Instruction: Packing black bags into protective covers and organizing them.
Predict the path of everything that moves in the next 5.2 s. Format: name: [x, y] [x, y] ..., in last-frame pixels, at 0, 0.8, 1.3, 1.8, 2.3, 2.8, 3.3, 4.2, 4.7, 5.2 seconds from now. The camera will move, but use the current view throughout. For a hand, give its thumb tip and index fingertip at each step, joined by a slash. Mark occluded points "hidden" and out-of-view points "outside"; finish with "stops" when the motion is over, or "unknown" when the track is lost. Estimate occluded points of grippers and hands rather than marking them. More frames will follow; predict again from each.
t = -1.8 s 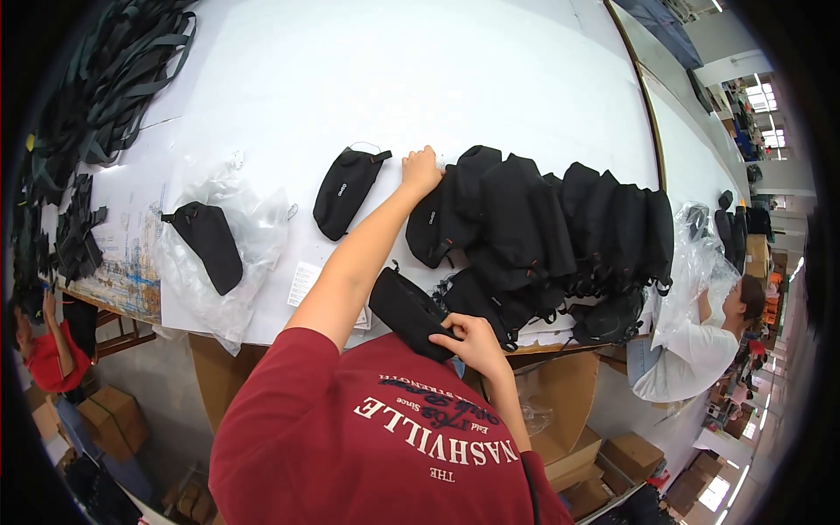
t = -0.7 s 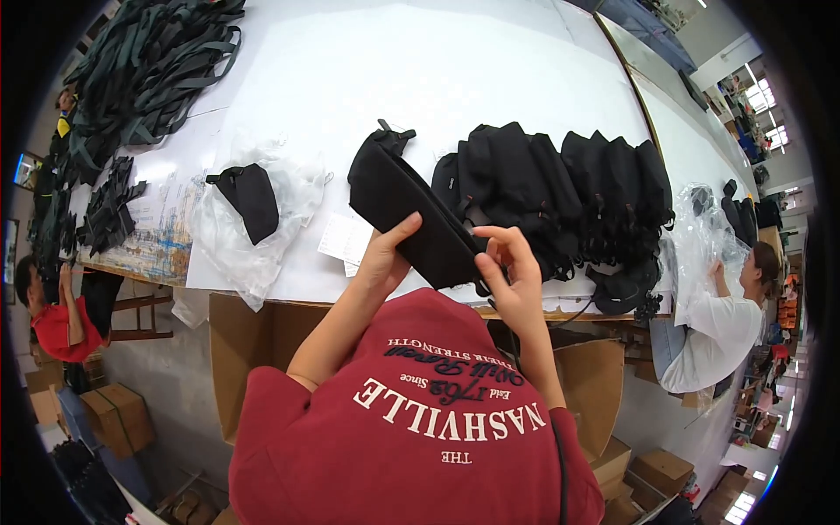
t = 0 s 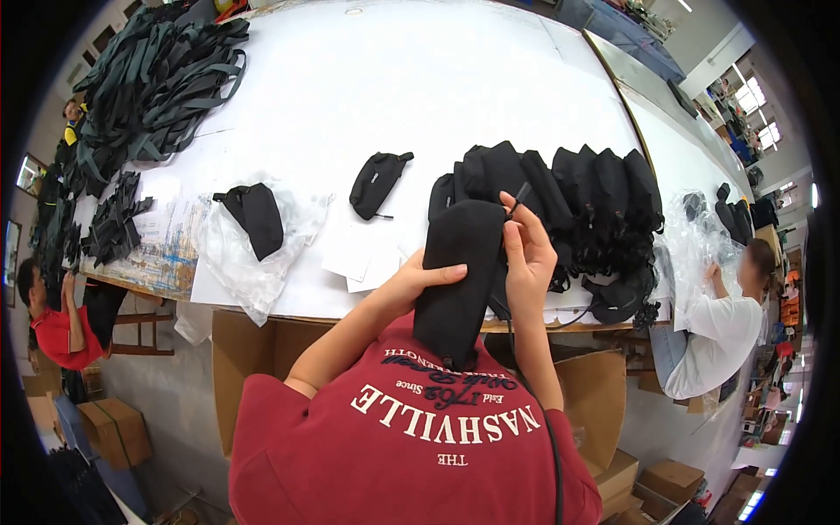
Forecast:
black zippered pouch: [458, 280] [423, 229] [433, 227] [559, 185] stops
black and white hang tag: [349, 256] [349, 256] [349, 256] [349, 256] [349, 256] [349, 256] [360, 263] [401, 251] [419, 264] [429, 271]
black tag string fastener: hidden hidden hidden hidden hidden [449, 285] [482, 245] [475, 248] [446, 260] [455, 265]
left hand: [462, 267]/[471, 250] [419, 201]/[441, 213] [417, 210]/[433, 212] [360, 259]/[328, 235] [345, 263]/[322, 249] [346, 263]/[323, 250] [344, 262]/[325, 245] [424, 266]/[408, 241] [433, 269]/[428, 262] [434, 278]/[440, 265]
right hand: [505, 226]/[504, 207] [450, 299]/[455, 293] [458, 277]/[454, 241] [558, 218]/[572, 191] [448, 289]/[450, 285] [452, 285]/[456, 284] [481, 246]/[486, 247] [476, 246]/[476, 247] [450, 264]/[453, 262] [455, 268]/[461, 262]

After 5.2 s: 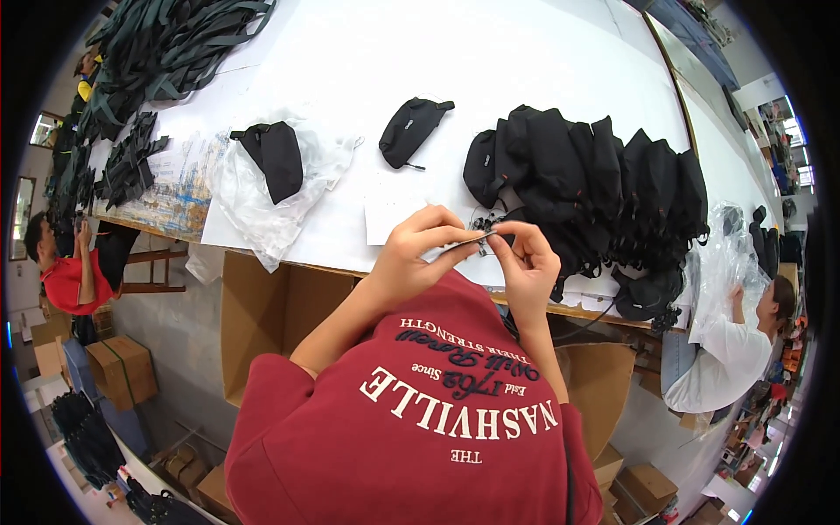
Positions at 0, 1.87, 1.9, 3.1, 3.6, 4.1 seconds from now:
black zippered pouch: [409, 131] hidden hidden hidden hidden [462, 239]
black and white hang tag: [462, 243] [465, 213] [463, 215] [472, 255] [468, 260] hidden
black tag string fastener: [490, 235] [485, 215] [489, 216] [484, 225] [477, 237] hidden
left hand: [464, 245]/[473, 233] [454, 206]/[454, 205] [450, 203]/[450, 202] [474, 230]/[473, 230] [473, 240]/[475, 233] [500, 311]/[500, 305]
right hand: [489, 237]/[497, 232] [485, 222]/[485, 220] [490, 222]/[490, 219] [492, 230]/[496, 223] [485, 237]/[488, 229] [464, 243]/[479, 240]

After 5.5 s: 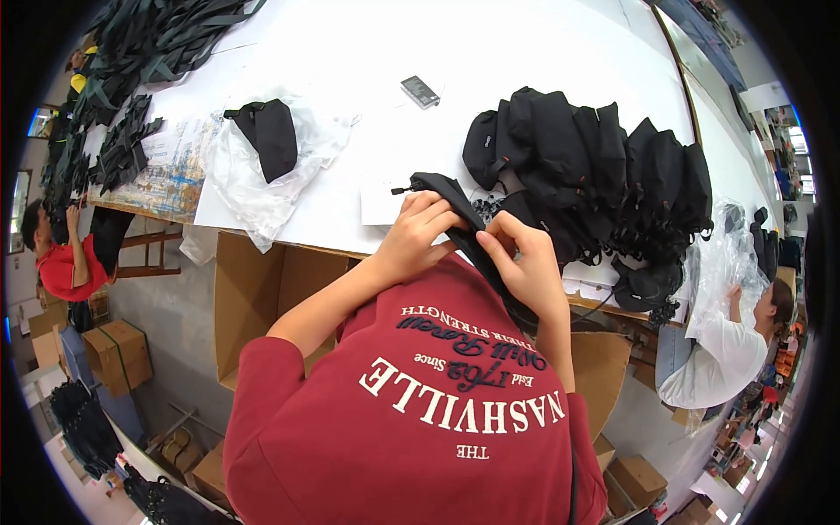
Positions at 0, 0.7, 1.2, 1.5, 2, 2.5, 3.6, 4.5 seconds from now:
black zippered pouch: [470, 230] [463, 229] [462, 230] [462, 227] [450, 231] [454, 230] [475, 217] [463, 204]
black and white hang tag: hidden hidden hidden hidden [502, 262] [586, 223] [515, 185] hidden
left hand: [455, 239]/[460, 227] [439, 243]/[443, 240] [444, 237]/[454, 225] [443, 238]/[452, 230] [439, 223]/[425, 221] [439, 234]/[427, 223] [460, 235]/[458, 221] [399, 106]/[392, 97]
right hand: [483, 235]/[496, 241] [478, 232]/[491, 240] [476, 236]/[487, 242] [479, 233]/[486, 240] [494, 254]/[508, 228] [591, 218]/[594, 223] [507, 193]/[517, 209] [486, 241]/[495, 233]

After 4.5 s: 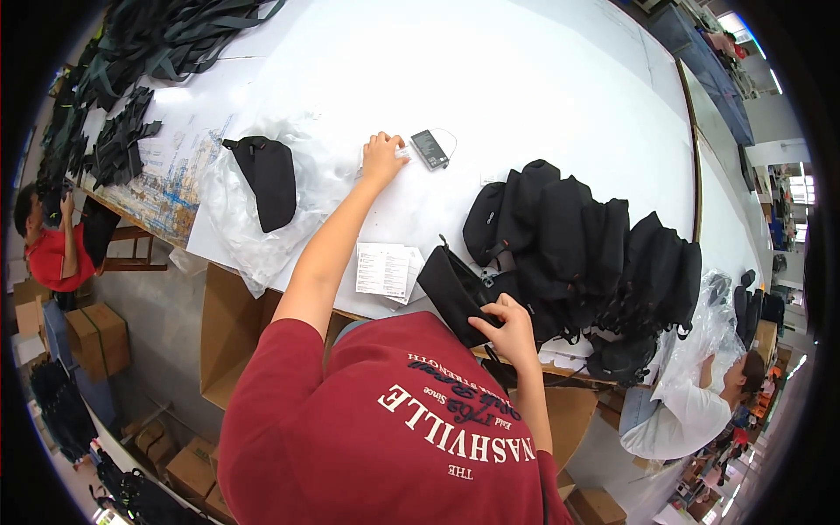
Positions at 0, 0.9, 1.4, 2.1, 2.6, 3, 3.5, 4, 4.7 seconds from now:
black zippered pouch: [457, 294] [431, 272] [467, 346] [445, 309] [489, 313] [625, 267] [634, 260] stops
left hand: [405, 154]/[400, 143] [434, 266]/[441, 239] [469, 324]/[478, 289] [433, 259]/[455, 266] [470, 285]/[485, 273] [457, 299]/[451, 297] [452, 339]/[447, 337] [426, 350]/[419, 349] [427, 339]/[422, 332]
right hand: [474, 322]/[483, 313] [487, 305]/[494, 285] [527, 283]/[526, 256] [460, 363]/[467, 361] [513, 343]/[506, 315] [615, 296]/[636, 272] [634, 401]/[578, 406] [528, 426]/[523, 429] [651, 510]/outside

